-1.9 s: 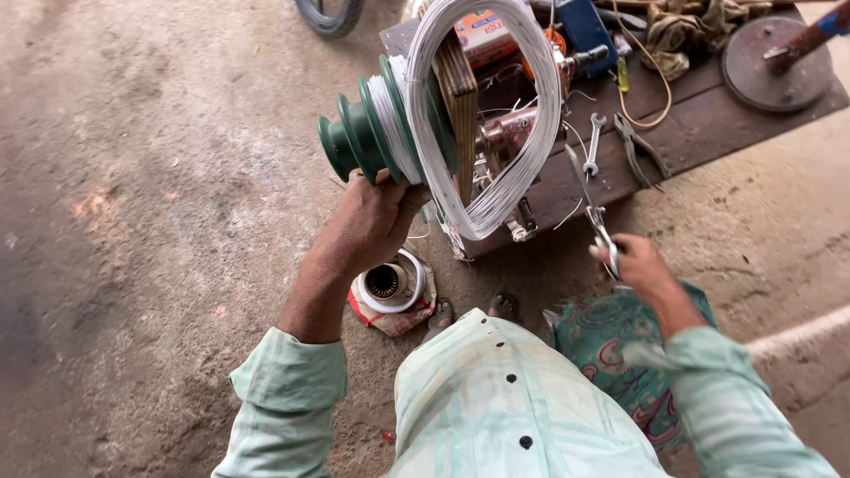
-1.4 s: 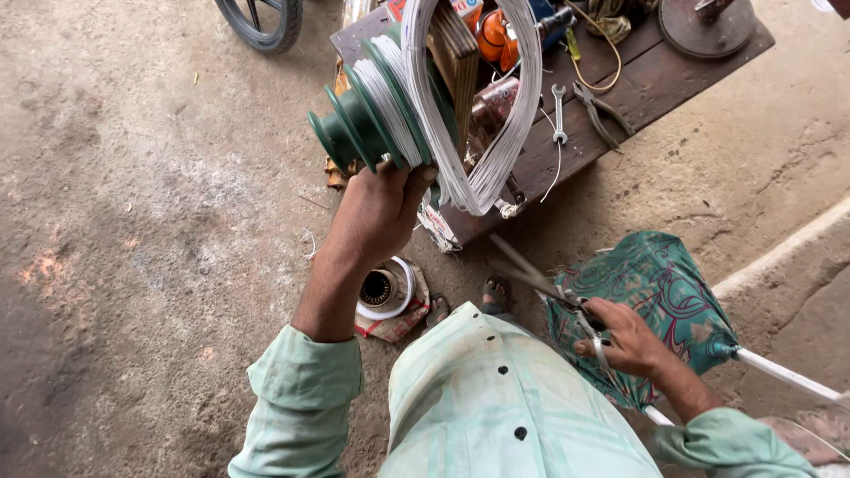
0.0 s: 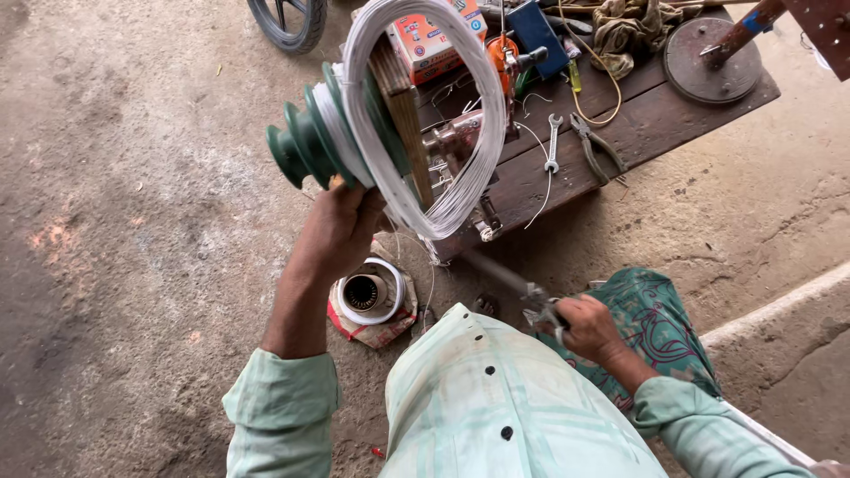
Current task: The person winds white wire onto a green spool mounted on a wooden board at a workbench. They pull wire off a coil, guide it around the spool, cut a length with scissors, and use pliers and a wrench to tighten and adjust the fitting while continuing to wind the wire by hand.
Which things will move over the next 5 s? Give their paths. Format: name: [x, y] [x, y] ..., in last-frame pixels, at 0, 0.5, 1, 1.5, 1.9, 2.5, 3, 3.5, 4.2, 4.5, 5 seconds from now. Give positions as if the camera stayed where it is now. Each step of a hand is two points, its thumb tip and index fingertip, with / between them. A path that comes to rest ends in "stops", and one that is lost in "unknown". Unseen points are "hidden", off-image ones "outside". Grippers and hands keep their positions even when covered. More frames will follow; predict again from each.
metal scissors: [529, 295] [523, 183] stops
left hand: [381, 196]/[390, 193] [371, 188]/[378, 182] [394, 183]/[399, 177] [402, 190]/[403, 181] [401, 191]/[397, 177] [402, 186]/[393, 175] [404, 187]/[396, 191] [406, 201]/[402, 177] [409, 202]/[406, 183] [404, 204]/[396, 181] [387, 211]/[362, 184]
right hand: [536, 326]/[558, 316] [521, 209]/[531, 200] [387, 241]/[386, 240] [413, 216]/[404, 235] [409, 199]/[408, 228] [407, 206]/[406, 231] [393, 231]/[399, 238] [415, 200]/[403, 229] [415, 198]/[412, 222] [400, 248]/[410, 271] [532, 234]/[538, 230]

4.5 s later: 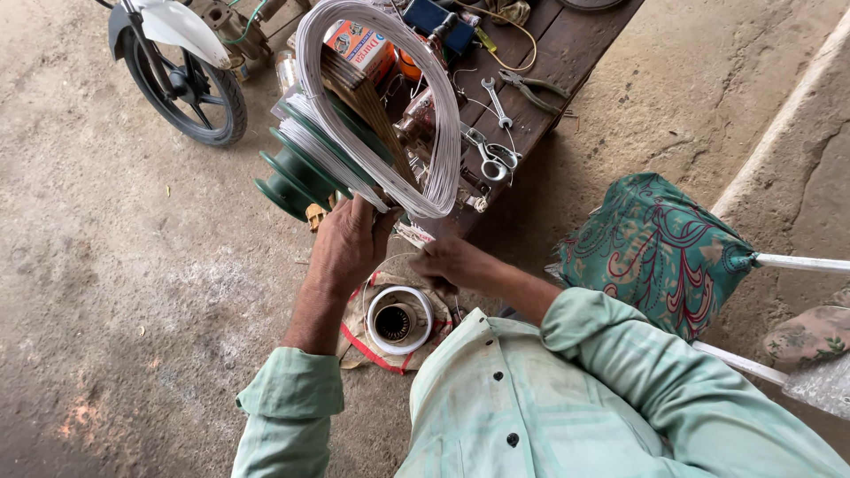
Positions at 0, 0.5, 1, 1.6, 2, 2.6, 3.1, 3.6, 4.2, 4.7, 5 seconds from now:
short length of white wire: [510, 138] [510, 138] [510, 138] [523, 75] outside [453, 84] [419, 199] [422, 202] [459, 232] [433, 240] [419, 242]
green stepped spool with white wire: [309, 165] [310, 167] [310, 167] [310, 167] [310, 167] [310, 167] [317, 161] [324, 159] [358, 135] [363, 132] [369, 127]
left hand: [396, 213]/[380, 196] [383, 228]/[350, 215] [417, 307]/[395, 302] [477, 283]/[464, 283] [533, 237]/[517, 228] [414, 264]/[383, 252] [421, 206]/[412, 187] [429, 199]/[411, 172] [450, 207]/[419, 178] [447, 210]/[417, 173] [448, 210]/[430, 180]
right hand: [410, 258]/[428, 275] [518, 193]/[521, 187] [501, 192]/[500, 145] [510, 195]/[510, 191] [545, 219]/[539, 203] [521, 174]/[525, 170] [540, 170]/[539, 167] [550, 163]/[542, 160] [552, 221]/[548, 219] [510, 219]/[508, 219] [497, 211]/[490, 207]

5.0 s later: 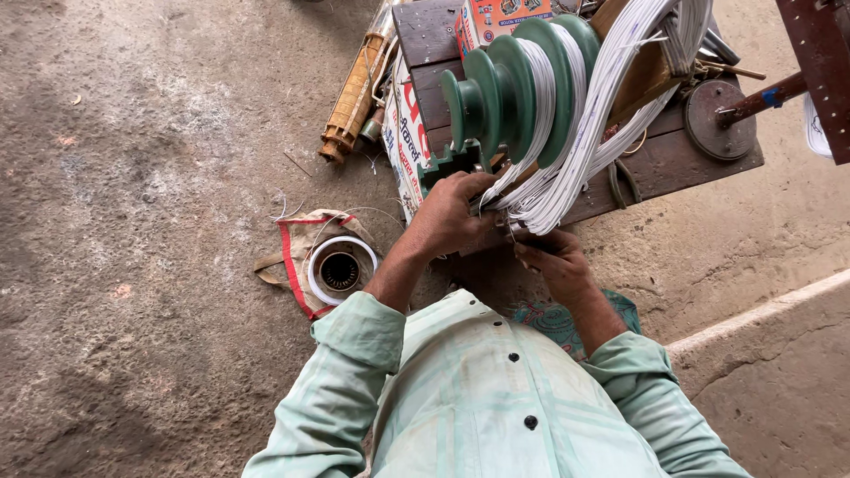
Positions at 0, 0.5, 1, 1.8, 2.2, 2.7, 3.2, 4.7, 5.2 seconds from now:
short length of white wire: [513, 239] [513, 234] [512, 244] [478, 245] [480, 246] [472, 259] [495, 246] [488, 265] [504, 297]
green stepped spool with white wire: [513, 100] [502, 98] [493, 102] [509, 102] stops
left hand: [497, 219]/[501, 182] [481, 216]/[491, 178] [479, 213]/[484, 182] [461, 233]/[440, 219] [464, 218]/[476, 228] [466, 219]/[483, 231] [466, 224]/[478, 234] [457, 220]/[455, 224] [436, 218]/[452, 209]
right hand: [523, 248]/[519, 240] [521, 224]/[519, 226] [517, 218]/[516, 219] [489, 268]/[484, 260] [488, 273]/[483, 265] [478, 279]/[476, 271] [515, 261]/[506, 257] [515, 298]/[503, 298] [561, 217]/[566, 213]

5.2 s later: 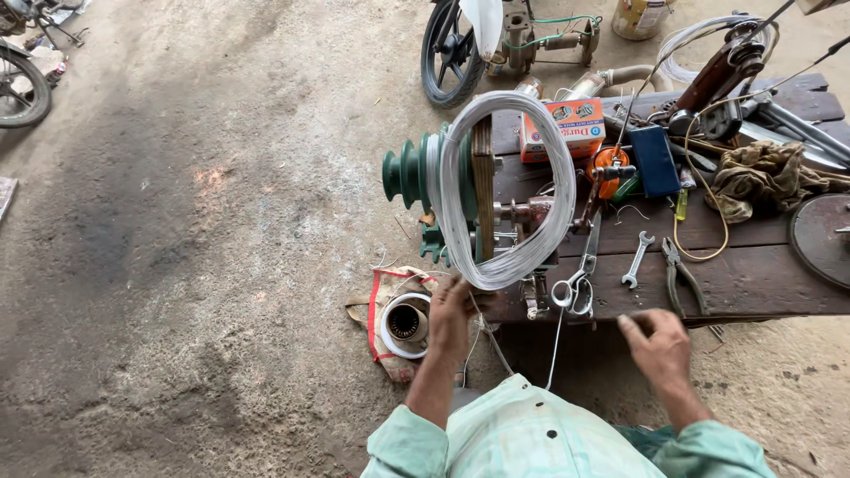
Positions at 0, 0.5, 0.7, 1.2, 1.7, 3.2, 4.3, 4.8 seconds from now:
dark-handled pliers: [679, 275] [679, 275] [679, 275] [676, 274] [658, 301] [495, 298] [584, 336] [649, 292]
short length of white wire: [511, 372] [478, 382] [494, 366] [469, 349] [485, 357] [465, 345] hidden [528, 361]
left hand: [460, 278]/[478, 275] [439, 276]/[452, 280] [438, 277]/[445, 281] [445, 281]/[443, 282] [447, 302]/[453, 292] [461, 309]/[468, 294] [460, 312]/[456, 300] [447, 262]/[454, 269]
right hand: [620, 317]/[632, 315] [627, 318]/[647, 313] [643, 304]/[664, 289] [644, 301]/[674, 287] [628, 312]/[640, 327] [512, 331]/[512, 325] [590, 366]/[583, 358] [626, 303]/[651, 305]

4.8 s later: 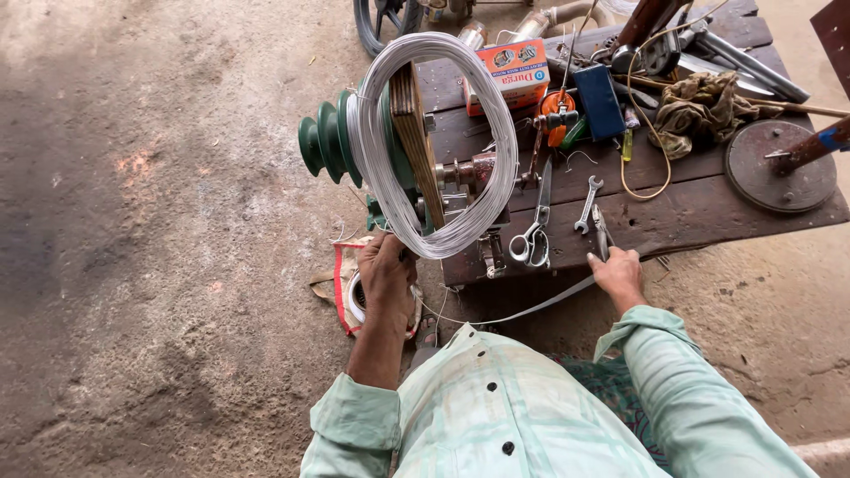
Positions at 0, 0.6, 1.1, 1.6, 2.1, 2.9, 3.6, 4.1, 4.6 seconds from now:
small silver wrench: [588, 204] [588, 204] [588, 204] [588, 204] [588, 204] [605, 164] [621, 125] [596, 235] [534, 213]
short length of white wire: [491, 320] [431, 353] [583, 194] [772, 157] [704, 157] [545, 169] stops
left hand: [402, 232]/[410, 238] [356, 275]/[376, 270] [537, 229]/[552, 228] [535, 283]/[527, 267] [395, 353]/[398, 340] [412, 364]/[406, 347] [393, 238]/[362, 187] [391, 260]/[375, 183] [412, 253]/[418, 188]
right hand: [583, 250]/[606, 248] [584, 256]/[602, 245] [541, 377]/[518, 357] [643, 198]/[618, 209] [627, 189]/[659, 185] [550, 193]/[572, 180] [608, 122]/[602, 133] [593, 217]/[588, 217] [537, 224]/[543, 188]

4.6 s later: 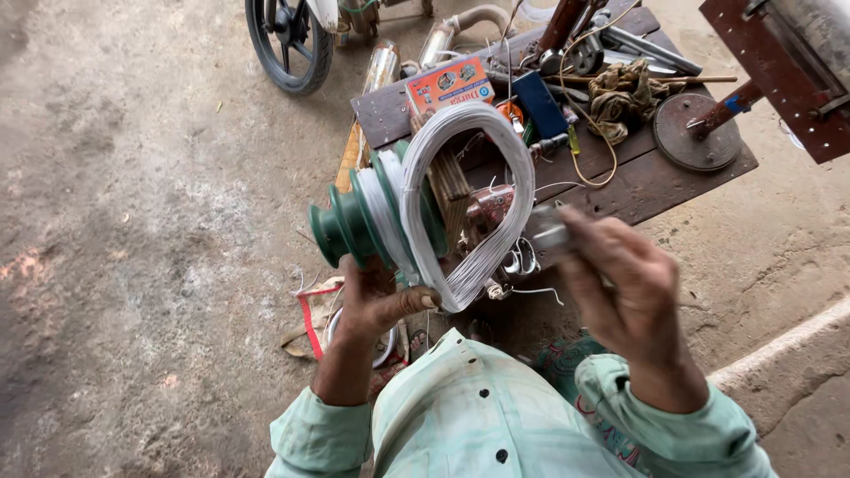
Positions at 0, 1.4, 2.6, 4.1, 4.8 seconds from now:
small silver wrench: [547, 235] [504, 223] [484, 221] [511, 235] [477, 240]
left hand: [429, 302]/[414, 233] [391, 258]/[395, 232] [389, 254]/[388, 238] [382, 257]/[380, 234] [376, 260]/[371, 230]
right hand: [562, 248]/[561, 213] [513, 256]/[519, 227] [497, 244]/[504, 220] [528, 284]/[554, 281] [483, 282]/[493, 281]

